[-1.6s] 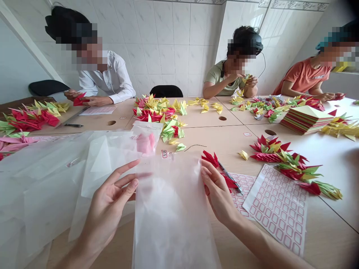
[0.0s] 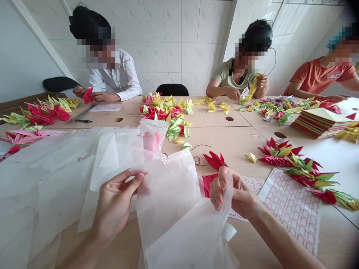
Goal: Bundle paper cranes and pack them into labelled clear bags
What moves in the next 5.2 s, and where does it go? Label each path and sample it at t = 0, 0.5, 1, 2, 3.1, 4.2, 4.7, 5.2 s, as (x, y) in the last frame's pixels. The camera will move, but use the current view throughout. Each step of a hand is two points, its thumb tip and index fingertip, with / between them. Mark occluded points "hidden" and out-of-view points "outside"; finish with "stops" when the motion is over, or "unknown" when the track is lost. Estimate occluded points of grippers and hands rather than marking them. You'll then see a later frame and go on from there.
clear plastic bag: (169, 200) (168, 199) (167, 195) (182, 227) (186, 241) (199, 232) stops
clear plastic bag: (194, 239) (177, 239) (181, 239) (321, 186) (60, 197) (41, 227) hidden hidden
pile of clear plastic bags: (59, 187) (59, 187) (59, 187) (59, 187) (59, 187) outside outside outside
left hand: (146, 176)/(143, 173) (145, 175)/(142, 172) (144, 173)/(143, 172) (154, 227)/(146, 198) (91, 159)/(69, 134) (124, 181)/(129, 159) unknown
right hand: (227, 188)/(226, 189) (213, 211)/(211, 192) (213, 218)/(203, 199) (275, 156)/(266, 169) (189, 197)/(187, 198) (198, 183)/(196, 189) (199, 183)/(198, 191) (198, 183)/(197, 188)

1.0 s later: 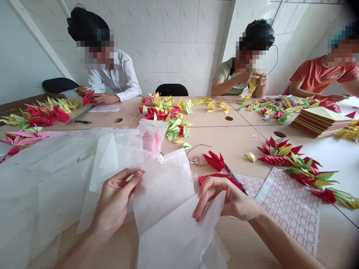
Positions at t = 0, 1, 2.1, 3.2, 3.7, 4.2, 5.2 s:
clear plastic bag: (166, 196) (182, 227) (185, 241) (198, 232) (199, 235) (198, 234) (198, 232)
clear plastic bag: (179, 239) (319, 185) (59, 199) (41, 228) hidden hidden hidden
pile of clear plastic bags: (59, 187) (59, 187) (59, 187) outside outside outside (37, 182)
left hand: (143, 173)/(142, 172) (154, 227)/(146, 199) (90, 160)/(67, 135) (123, 182)/(129, 159) unknown
right hand: (211, 218)/(202, 200) (274, 156)/(265, 168) (188, 197)/(186, 199) (197, 183)/(196, 189) (198, 183)/(198, 191) (197, 183)/(196, 188) (198, 182)/(193, 183)

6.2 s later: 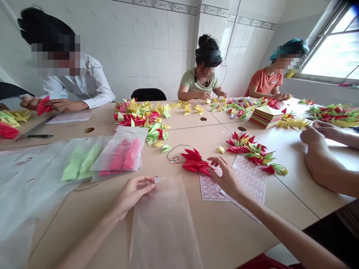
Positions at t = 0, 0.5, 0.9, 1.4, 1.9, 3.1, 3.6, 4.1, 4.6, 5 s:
clear plastic bag: (164, 226) (172, 230) (173, 231) (168, 226) stops
black pen: (210, 170) (209, 164) (209, 159) (219, 174) (238, 184) (207, 190) (206, 196) (206, 199) (207, 205) (212, 215)
sheet of red-bordered labels: (248, 183) (248, 183) (248, 183) (248, 183) (246, 197) (186, 213) (184, 221) (173, 228) (174, 230) (174, 234)
small red-bordered label sticker: hidden hidden hidden hidden hidden hidden hidden hidden (186, 188) (183, 196)
left hand: (157, 182)/(155, 182) (172, 183)/(170, 182) (172, 182)/(171, 182) (166, 181)/(165, 182) (162, 183)/(156, 166) (170, 205)/(168, 199) (159, 195)/(165, 197) (159, 206)/(160, 193) (181, 198)/(182, 194) (185, 203)/(187, 204)
right hand: (208, 170)/(206, 163) (197, 162)/(196, 155) (208, 154)/(202, 150) (213, 168)/(213, 164) (233, 194)/(229, 180) (198, 183)/(197, 179) (195, 189)/(196, 188) (192, 191)/(195, 189) (189, 193)/(192, 196) (192, 197)/(194, 205)

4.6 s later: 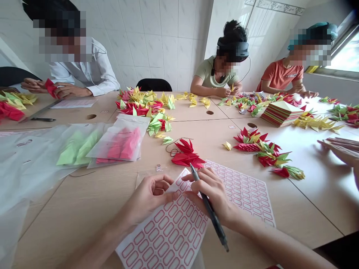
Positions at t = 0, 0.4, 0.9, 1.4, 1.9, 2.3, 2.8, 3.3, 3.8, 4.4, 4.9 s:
clear plastic bag: (163, 213) (163, 213) (163, 213) (163, 213) (163, 213) (163, 213) (163, 213) (163, 213) (158, 223) (156, 222) (155, 222)
black pen: (209, 208) (214, 220) (229, 208) (280, 170) (217, 200) (192, 198) (181, 174) (174, 159) (181, 170) (183, 176) (178, 175)
sheet of red-bordered labels: (167, 232) (167, 236) (180, 237) (240, 212) (250, 204) stops
small red-bordered label sticker: (185, 185) (181, 193) (192, 197) (234, 149) (195, 178) (169, 185) (162, 167) (156, 159) (161, 167) (163, 173) (162, 174)
left hand: (179, 195)/(180, 191) (182, 201)/(185, 203) (190, 207)/(193, 206) (231, 182)/(226, 174) (192, 171)/(197, 180) (171, 179)/(173, 187) (156, 166)/(158, 164) (156, 169)/(156, 171) (158, 182)/(158, 179) (164, 173)/(167, 175) (164, 173)/(169, 171)
right hand: (188, 190)/(191, 195) (191, 196)/(193, 205) (200, 194)/(202, 197) (240, 151)/(253, 154) (209, 191)/(207, 199) (177, 188)/(179, 191) (171, 166)/(167, 166) (158, 159)/(164, 155) (164, 165)/(169, 161) (166, 170)/(171, 167) (164, 170)/(168, 170)

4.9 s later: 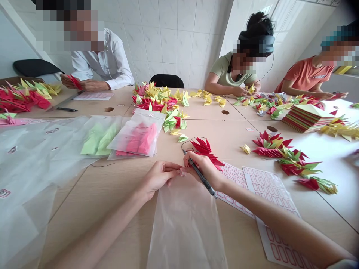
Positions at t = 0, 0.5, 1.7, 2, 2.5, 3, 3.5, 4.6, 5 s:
clear plastic bag: (185, 223) (185, 223) (186, 225) (186, 227) (173, 235) (135, 219) (132, 206) stops
black pen: (200, 175) (199, 176) (196, 178) (204, 176) (230, 185) (222, 194) (227, 181) (223, 180) (223, 180)
small red-bordered label sticker: (183, 172) (183, 173) (183, 176) (184, 179) (203, 181) (201, 188) stops
left hand: (185, 171)/(188, 170) (186, 172)/(189, 172) (186, 179)/(186, 173) (188, 181)/(187, 165) (178, 186)/(181, 175) (193, 208)/(201, 196) (188, 205)/(201, 193) stops
right hand: (186, 169)/(189, 168) (188, 169)/(188, 170) (184, 169)/(187, 168) (187, 174)/(190, 169) (204, 177)/(215, 174) (206, 181)/(209, 182) (199, 177)/(206, 179) (202, 181)/(210, 185) (203, 181)/(212, 184)

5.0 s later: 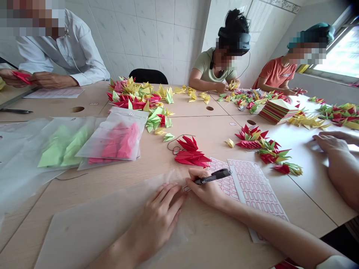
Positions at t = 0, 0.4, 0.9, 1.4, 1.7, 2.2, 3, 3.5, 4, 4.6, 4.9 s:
black pen: (210, 178) (212, 177) (220, 173) (214, 177) stops
right hand: (191, 181)/(200, 183) (193, 181)/(201, 183) (192, 171)/(201, 176) (189, 180)/(199, 184) (191, 183)/(199, 185) (190, 183)/(199, 185) (187, 179)/(198, 183) (189, 178)/(199, 183) stops

